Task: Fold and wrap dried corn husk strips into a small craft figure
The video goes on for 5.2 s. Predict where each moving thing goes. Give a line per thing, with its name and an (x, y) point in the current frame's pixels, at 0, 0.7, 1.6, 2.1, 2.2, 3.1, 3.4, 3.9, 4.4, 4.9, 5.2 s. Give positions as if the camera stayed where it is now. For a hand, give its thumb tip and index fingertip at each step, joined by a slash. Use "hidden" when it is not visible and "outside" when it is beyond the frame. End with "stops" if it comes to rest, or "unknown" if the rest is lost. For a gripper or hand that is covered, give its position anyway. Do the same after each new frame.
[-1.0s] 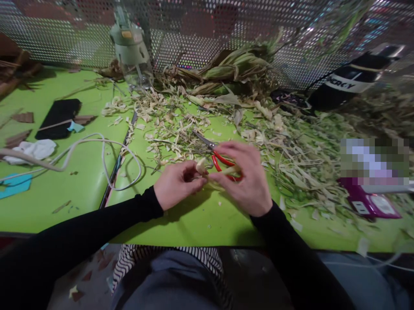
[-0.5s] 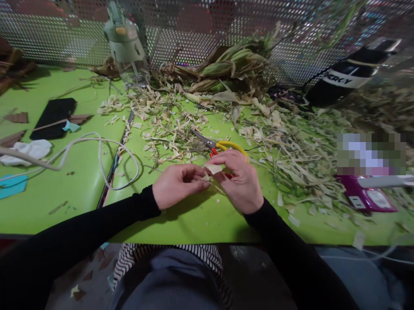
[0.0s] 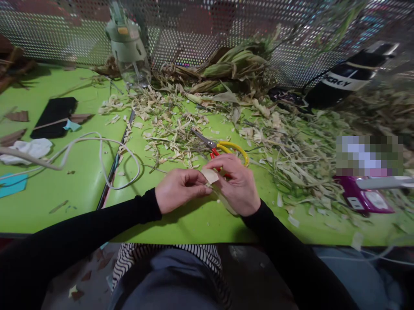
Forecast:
pale knotted corn husk figure: (211, 183) (206, 178) (200, 160) (203, 163) (200, 160) (197, 157) (201, 160) (202, 161) (204, 165) stops
left hand: (213, 191)/(209, 189) (210, 177)/(207, 178) (203, 160)/(204, 158) (206, 164)/(205, 162) (204, 162)/(203, 158) (201, 159)/(200, 154) (204, 163)/(201, 160) (206, 167)/(205, 165) (198, 167)/(203, 167) (203, 166)/(205, 169) (206, 167)/(207, 164)
right hand: (206, 170)/(205, 172) (208, 172)/(208, 173) (205, 177)/(196, 179) (209, 167)/(209, 165) (208, 169)/(210, 167) (209, 167)/(207, 166) (204, 168)/(209, 168) (205, 169)/(207, 168) (208, 170)/(207, 175) (213, 171)/(212, 176) (213, 168)/(210, 162)

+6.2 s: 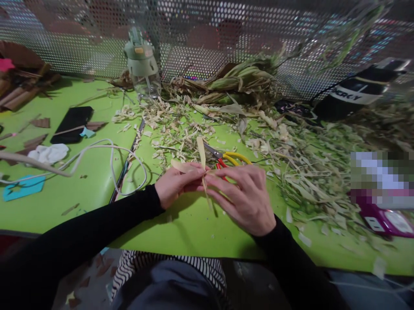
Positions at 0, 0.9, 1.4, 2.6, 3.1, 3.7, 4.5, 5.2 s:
pale knotted corn husk figure: (204, 175) (204, 174) (211, 182) (214, 190) (211, 181) (207, 169) (206, 170) (208, 177)
left hand: (207, 170)/(207, 170) (210, 175)/(209, 172) (212, 179)/(213, 182) (224, 195)/(214, 198) (207, 189)/(214, 179) (208, 168)/(213, 168) (211, 175)/(206, 171) (210, 188)/(207, 186)
right hand: (212, 187)/(208, 177) (215, 187)/(208, 179) (219, 173)/(214, 186) (212, 177)/(214, 186) unknown

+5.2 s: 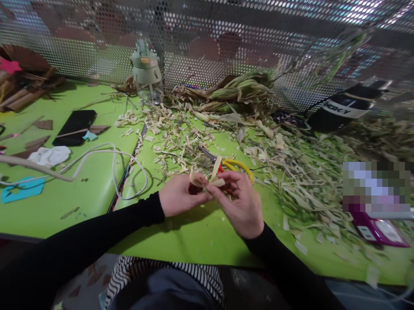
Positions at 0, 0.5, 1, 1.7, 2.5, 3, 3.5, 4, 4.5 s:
pale knotted corn husk figure: (208, 183) (209, 184) (209, 182) (207, 213) (204, 201) (206, 195) (209, 189) stops
left hand: (211, 194)/(207, 193) (211, 190)/(215, 191) (212, 185)/(209, 185) (211, 217)/(207, 218) (208, 217)/(198, 215) (212, 211)/(200, 208) (219, 188)/(209, 200) (214, 199)/(206, 200) (211, 193)/(209, 196)
right hand: (211, 186)/(218, 175) (213, 184)/(211, 181) (214, 186)/(210, 182) (210, 215)/(208, 215) (204, 213)/(205, 196) (205, 196)/(211, 194) (214, 187)/(211, 185) (213, 187)/(211, 185) (213, 193)/(209, 191)

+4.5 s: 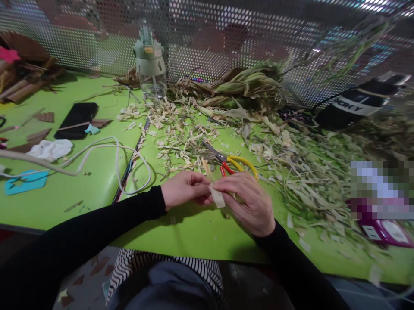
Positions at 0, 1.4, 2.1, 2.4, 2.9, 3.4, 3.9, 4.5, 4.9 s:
pale knotted corn husk figure: (213, 188) (214, 194) (209, 203) (211, 205) (214, 199) (215, 194) stops
left hand: (216, 190)/(214, 193) (215, 197)/(210, 199) (220, 203)/(211, 207) (217, 205)/(213, 210) (212, 213)/(216, 206) (213, 199)/(215, 197) (213, 194)/(215, 192) stops
right hand: (218, 190)/(215, 188) (222, 195)/(213, 192) (215, 212)/(207, 205) (216, 214)/(209, 211) (219, 197)/(212, 197) (220, 194)/(216, 194) (219, 190)/(215, 191) (220, 193)/(215, 195) (221, 194)/(216, 197)

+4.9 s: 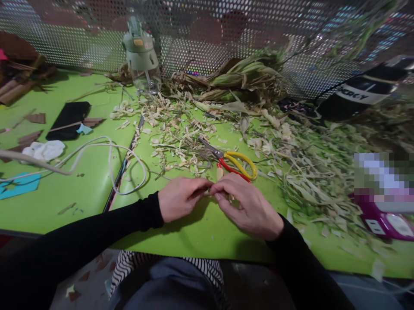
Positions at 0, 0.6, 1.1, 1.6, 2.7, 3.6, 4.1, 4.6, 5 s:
pale knotted corn husk figure: (211, 192) (211, 189) (211, 191) (213, 192) (212, 167) (209, 172) (210, 174) (211, 186) (209, 191)
left hand: (208, 191)/(214, 190) (209, 191)/(213, 188) (207, 192)/(213, 189) (206, 194)/(216, 194) (210, 174)/(209, 166) (210, 173)/(213, 168) (212, 178)/(216, 171) (220, 190)/(215, 191) (218, 198)/(212, 208)
right hand: (217, 192)/(212, 195) (217, 188)/(213, 191) (218, 190)/(211, 190) (221, 190)/(215, 194) (208, 177)/(208, 182) (218, 176)/(220, 172) (228, 178)/(230, 170) (220, 182)/(219, 186) (212, 188)/(210, 180)

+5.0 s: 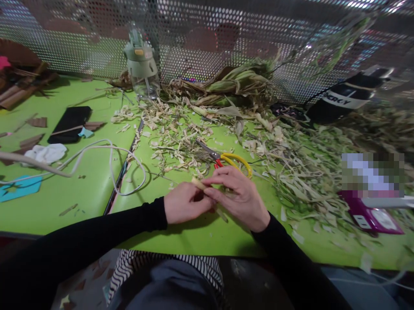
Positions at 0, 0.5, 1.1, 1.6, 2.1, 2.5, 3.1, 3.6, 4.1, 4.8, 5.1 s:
pale knotted corn husk figure: (207, 190) (211, 187) (210, 176) (203, 174) (208, 183) (212, 189) (215, 199) (205, 179) (207, 182) (208, 176) (206, 180)
left hand: (215, 197)/(209, 207) (216, 183)/(213, 189) (212, 176)/(213, 170) (214, 179)/(209, 174) (216, 178)/(212, 187) (216, 181)/(219, 191) (220, 197)/(219, 206) (215, 187)/(210, 182) (211, 186)/(209, 184) (211, 177)/(203, 180) (208, 180)/(200, 183)
right hand: (209, 187)/(207, 180) (230, 172)/(227, 168) (204, 187)/(211, 201) (219, 174)/(226, 195) (221, 174)/(217, 174) (225, 172)/(218, 174) (217, 179)/(216, 187) (215, 180)/(219, 189) (219, 183)/(224, 194) (211, 189)/(216, 160) (200, 204)/(207, 165)

